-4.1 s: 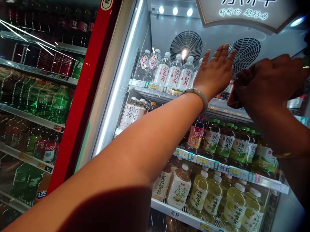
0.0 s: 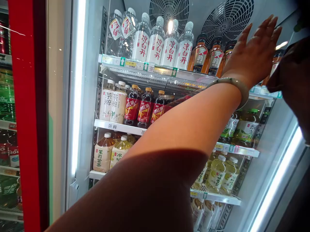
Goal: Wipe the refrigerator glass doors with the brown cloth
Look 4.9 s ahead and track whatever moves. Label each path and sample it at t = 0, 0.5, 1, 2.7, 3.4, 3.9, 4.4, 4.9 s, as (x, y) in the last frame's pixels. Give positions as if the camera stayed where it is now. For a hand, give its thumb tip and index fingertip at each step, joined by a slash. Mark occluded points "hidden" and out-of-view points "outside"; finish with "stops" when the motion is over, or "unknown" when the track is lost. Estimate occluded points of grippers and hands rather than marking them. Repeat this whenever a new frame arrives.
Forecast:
brown cloth: hidden hidden (290, 67) (296, 69) (279, 64) (272, 71) (207, 111) (132, 64)
left hand: (267, 48)/(280, 26) (268, 51)/(283, 28) (268, 50)/(281, 31) (269, 54)/(282, 29) (269, 52)/(281, 30) (272, 49)/(277, 31) (188, 94)/(202, 70) (106, 93)/(108, 69)

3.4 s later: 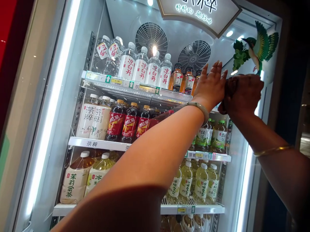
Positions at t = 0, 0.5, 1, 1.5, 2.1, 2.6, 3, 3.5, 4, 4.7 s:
brown cloth: (230, 92) (227, 95) (185, 127) (119, 88) (97, 108) (95, 114) (99, 108) (105, 90) (97, 98) (119, 115)
left hand: (221, 84)/(226, 71) (222, 83)/(224, 71) (167, 115)/(177, 96) (90, 112)/(94, 91) (71, 117)/(64, 91) (73, 117)/(68, 93) stops
right hand: (225, 89)/(234, 79) (220, 95)/(233, 86) (175, 124)/(177, 119) (110, 94)/(109, 80) (83, 126)/(83, 106) (90, 119)/(89, 101) (98, 116)/(93, 97) (99, 102)/(96, 83) (93, 112)/(82, 94) (112, 124)/(111, 107)

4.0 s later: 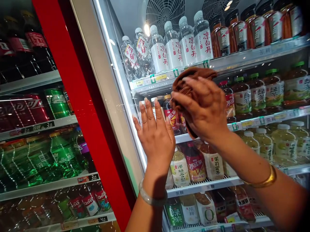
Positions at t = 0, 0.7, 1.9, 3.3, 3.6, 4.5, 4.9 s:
brown cloth: (188, 92) (219, 99) (202, 111) (182, 99) (190, 99) (241, 120) (225, 94)
left hand: (165, 121)/(158, 100) (164, 121)/(158, 100) (163, 122)/(157, 101) (178, 128)/(143, 106) (233, 151)/(242, 107) (261, 139)/(254, 120) (226, 102)/(227, 91)
right hand: (183, 109)/(174, 95) (204, 112)/(208, 94) (193, 127)/(190, 114) (181, 112)/(181, 91) (205, 130)/(201, 106) (251, 95)/(262, 66) (249, 94)/(250, 70)

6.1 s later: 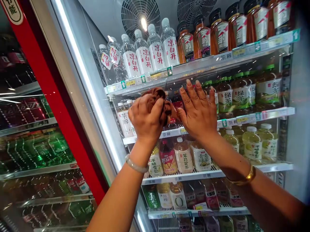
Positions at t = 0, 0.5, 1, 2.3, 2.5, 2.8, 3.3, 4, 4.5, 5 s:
brown cloth: (162, 105) (165, 93) (174, 104) (169, 103) (167, 112) (181, 127) (180, 133) (189, 128) (203, 123) (202, 103)
left hand: (164, 109)/(164, 100) (166, 98)/(165, 88) (174, 107)/(176, 100) (170, 108)/(170, 99) (167, 116)/(167, 106) (183, 130)/(187, 124) (178, 133)/(181, 125) (188, 127)/(190, 121) (206, 127)/(208, 121) (204, 107)/(204, 99)
right hand: (179, 110)/(180, 87) (184, 108)/(181, 89) (184, 109)/(180, 90) (183, 108)/(180, 90) (184, 108)/(179, 90) (187, 108)/(181, 89) (188, 108)/(183, 89) (202, 108)/(196, 92) (209, 106)/(213, 84) (211, 106)/(211, 85)

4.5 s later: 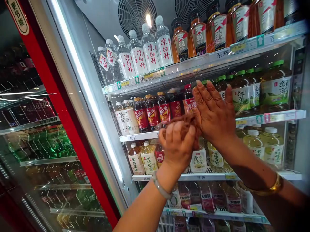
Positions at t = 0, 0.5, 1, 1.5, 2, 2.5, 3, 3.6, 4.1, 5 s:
brown cloth: (186, 127) (185, 107) (180, 89) (182, 93) (225, 125) (227, 71) (242, 57) (238, 66) (238, 94) (241, 66)
left hand: (190, 131)/(192, 125) (187, 110)/(188, 102) (179, 94)/(178, 84) (182, 96)/(182, 87) (229, 126)/(232, 122) (230, 71)/(227, 61) (243, 61)/(237, 50) (240, 68)/(236, 58) (236, 94)/(236, 87) (242, 67)/(237, 57)
right hand: (194, 109)/(193, 88) (196, 110)/(193, 88) (197, 109)/(195, 87) (197, 108)/(197, 85) (245, 90)/(250, 63) (253, 89)/(256, 64) (258, 91)/(260, 64) (261, 91)/(263, 64) (261, 91)/(267, 62) (263, 92)/(268, 61)

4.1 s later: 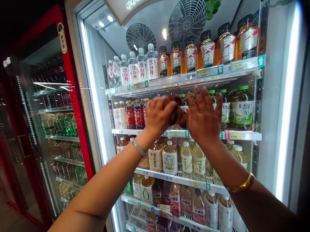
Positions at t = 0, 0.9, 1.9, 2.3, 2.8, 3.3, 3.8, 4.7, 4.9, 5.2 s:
brown cloth: (176, 110) (180, 91) (180, 130) (177, 93) (174, 102) (180, 133) (182, 114) (178, 123) (181, 115) (174, 120)
left hand: (175, 110)/(176, 105) (180, 92)/(178, 84) (178, 133)/(181, 129) (179, 95)/(177, 88) (175, 103)/(174, 98) (180, 134)/(183, 130) (183, 118)/(182, 112) (180, 125)/(182, 109) (175, 130)/(175, 100) (165, 116)/(155, 93)
right hand: (188, 110)/(187, 92) (189, 111)/(187, 91) (189, 110)/(187, 93) (188, 112)/(187, 94) (188, 111)/(187, 94) (190, 110)/(186, 93) (188, 111)/(187, 93) (174, 143)/(168, 121) (168, 143)/(165, 120) (176, 122)/(166, 107)

